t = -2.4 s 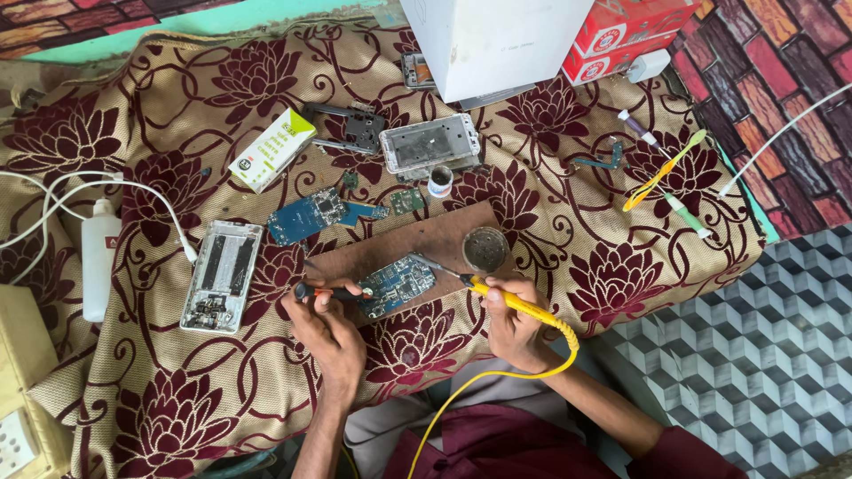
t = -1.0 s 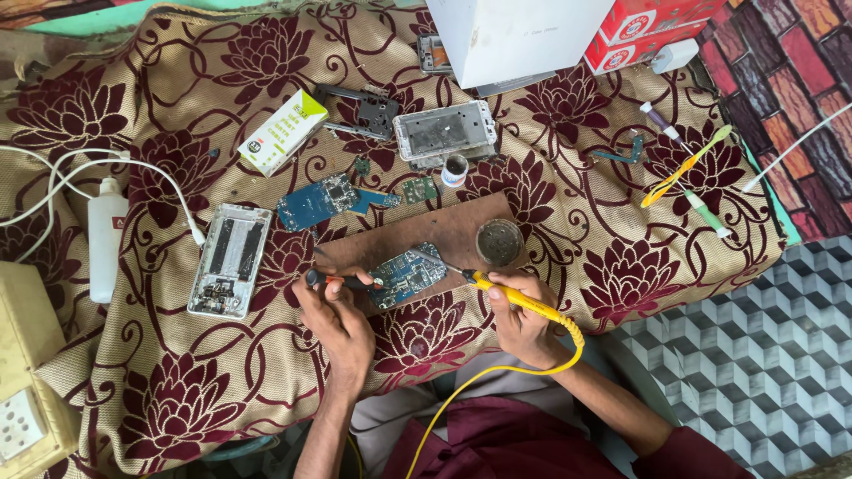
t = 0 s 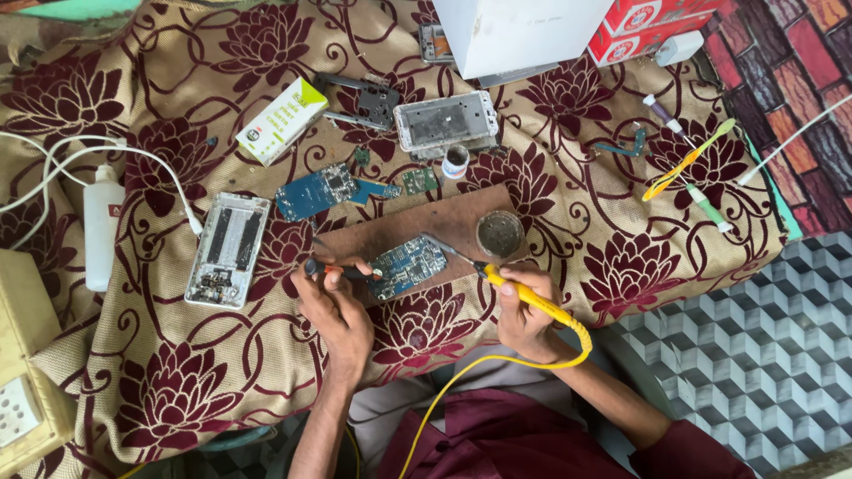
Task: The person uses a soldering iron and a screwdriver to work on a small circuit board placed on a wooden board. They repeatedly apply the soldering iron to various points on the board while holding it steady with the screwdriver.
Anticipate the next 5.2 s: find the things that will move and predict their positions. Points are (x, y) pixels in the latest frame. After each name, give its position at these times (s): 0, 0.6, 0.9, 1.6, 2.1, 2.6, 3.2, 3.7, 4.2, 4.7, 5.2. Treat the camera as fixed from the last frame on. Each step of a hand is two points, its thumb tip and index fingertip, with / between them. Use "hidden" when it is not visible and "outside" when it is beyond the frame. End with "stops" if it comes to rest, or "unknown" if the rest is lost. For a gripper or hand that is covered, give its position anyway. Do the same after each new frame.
yellow soldering iron: (507, 285) (502, 287) (498, 293) (502, 291) (496, 292) (564, 255) (580, 262) (589, 259) (586, 263) (584, 262) (584, 254)
right hand: (505, 284)/(511, 271) (498, 285)/(504, 275) (492, 291)/(501, 281) (494, 288)/(502, 278) (488, 294)/(497, 283) (585, 248)/(566, 251) (591, 248)/(588, 258) (598, 249)/(594, 256) (596, 249)/(589, 256) (590, 248)/(591, 261) (589, 247)/(586, 248)

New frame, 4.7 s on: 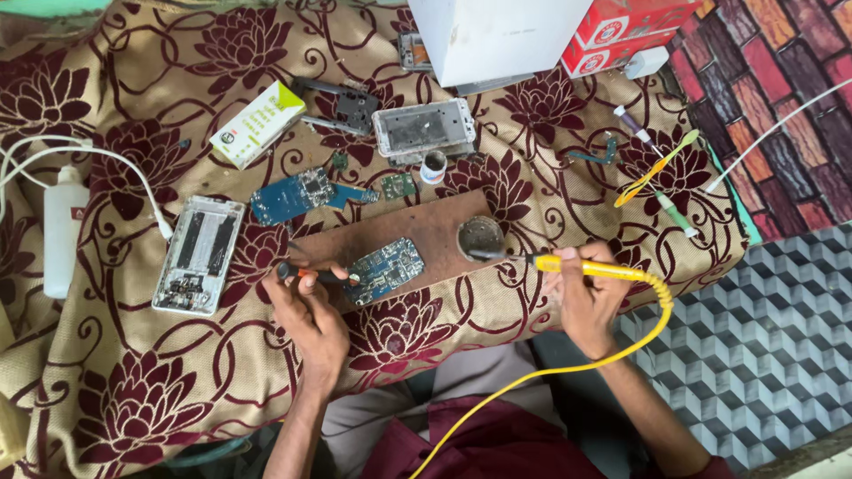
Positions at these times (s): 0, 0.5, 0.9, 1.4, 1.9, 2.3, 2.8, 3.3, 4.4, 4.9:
yellow soldering iron: (559, 265) (559, 257) (574, 262) (567, 266) (564, 276) (566, 269) (565, 271) (558, 269) (486, 278) (481, 282)
right hand: (565, 251)/(566, 264) (564, 250)/(561, 251) (587, 252)/(583, 258) (575, 255)/(572, 264) (572, 267)/(572, 271) (579, 258)/(574, 265) (581, 258)/(576, 264) (578, 253)/(558, 260) (486, 278)/(483, 264) (482, 282)/(479, 270)

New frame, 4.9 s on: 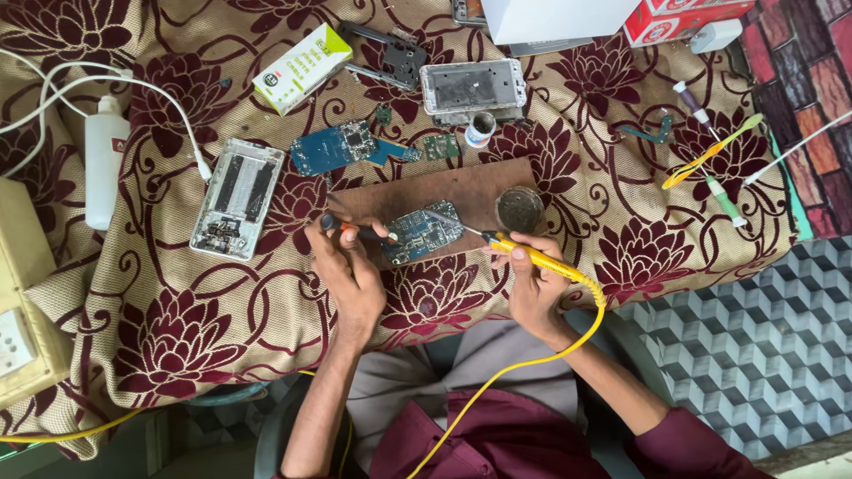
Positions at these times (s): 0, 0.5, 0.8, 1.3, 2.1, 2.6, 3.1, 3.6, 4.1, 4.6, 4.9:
right hand: (518, 251)/(514, 238) (520, 248)/(516, 236) (519, 247)/(516, 235) (520, 244)/(512, 233) (519, 241)/(512, 230) (522, 237)/(511, 228) (534, 245)/(524, 233) (534, 249)/(522, 237) (534, 243)/(524, 237) stops

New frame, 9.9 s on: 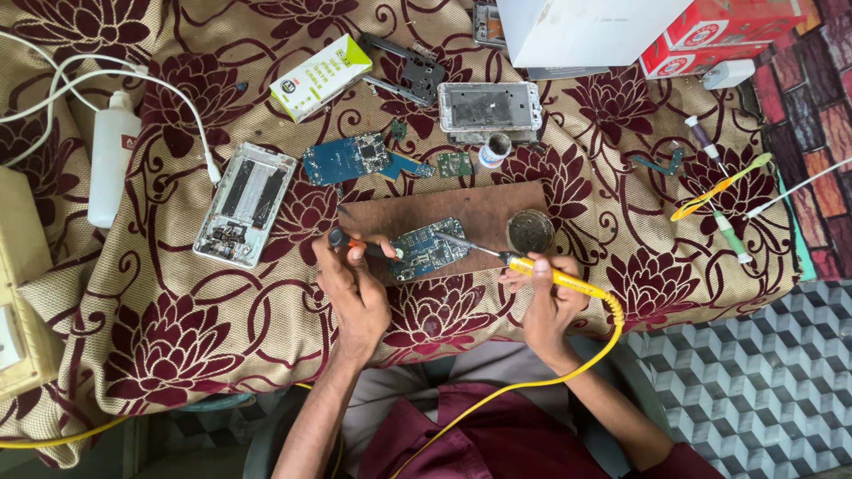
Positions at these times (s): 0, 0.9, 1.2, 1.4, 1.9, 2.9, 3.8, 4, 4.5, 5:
yellow soldering iron: (532, 269) (521, 242) (522, 242) (522, 221) (511, 211) (519, 195) (590, 249) (592, 265) (586, 276) (575, 279)
orange and black screwdriver: (355, 243) (353, 245) (356, 244) (356, 245) (355, 243) (354, 242) (329, 241) (333, 242) (353, 247) (341, 245)
left hand: (351, 243)/(357, 240) (351, 243)/(355, 242) (352, 242)/(357, 239) (354, 242)/(357, 240) (350, 241)/(356, 240) (351, 239)/(356, 239) (330, 244)/(334, 241) (328, 244)/(336, 243) (356, 265)/(351, 233) (340, 244)/(342, 240)
right hand: (541, 263)/(532, 261) (515, 229)/(527, 253) (519, 226)/(527, 250) (518, 209)/(526, 239) (506, 198)/(517, 226) (523, 181)/(524, 205) (613, 231)/(594, 257) (626, 253)/(592, 262) (614, 263)/(588, 269) (604, 276)/(572, 265)

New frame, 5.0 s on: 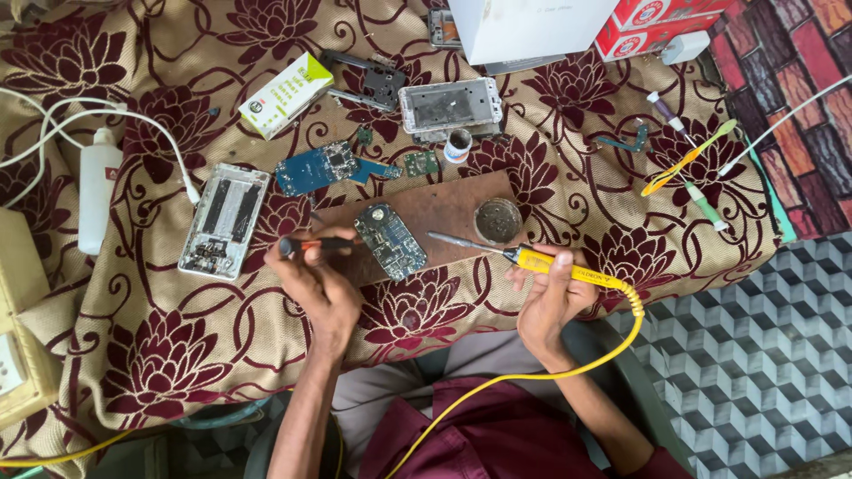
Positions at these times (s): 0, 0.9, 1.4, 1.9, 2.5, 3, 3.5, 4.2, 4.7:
yellow soldering iron: (541, 262) (520, 272) stops
orange and black screwdriver: (310, 245) (317, 243) (325, 242) stops
right hand: (567, 256)/(538, 249) (536, 266)/(523, 258) (533, 265)/(519, 262) (532, 265)/(519, 262) stops

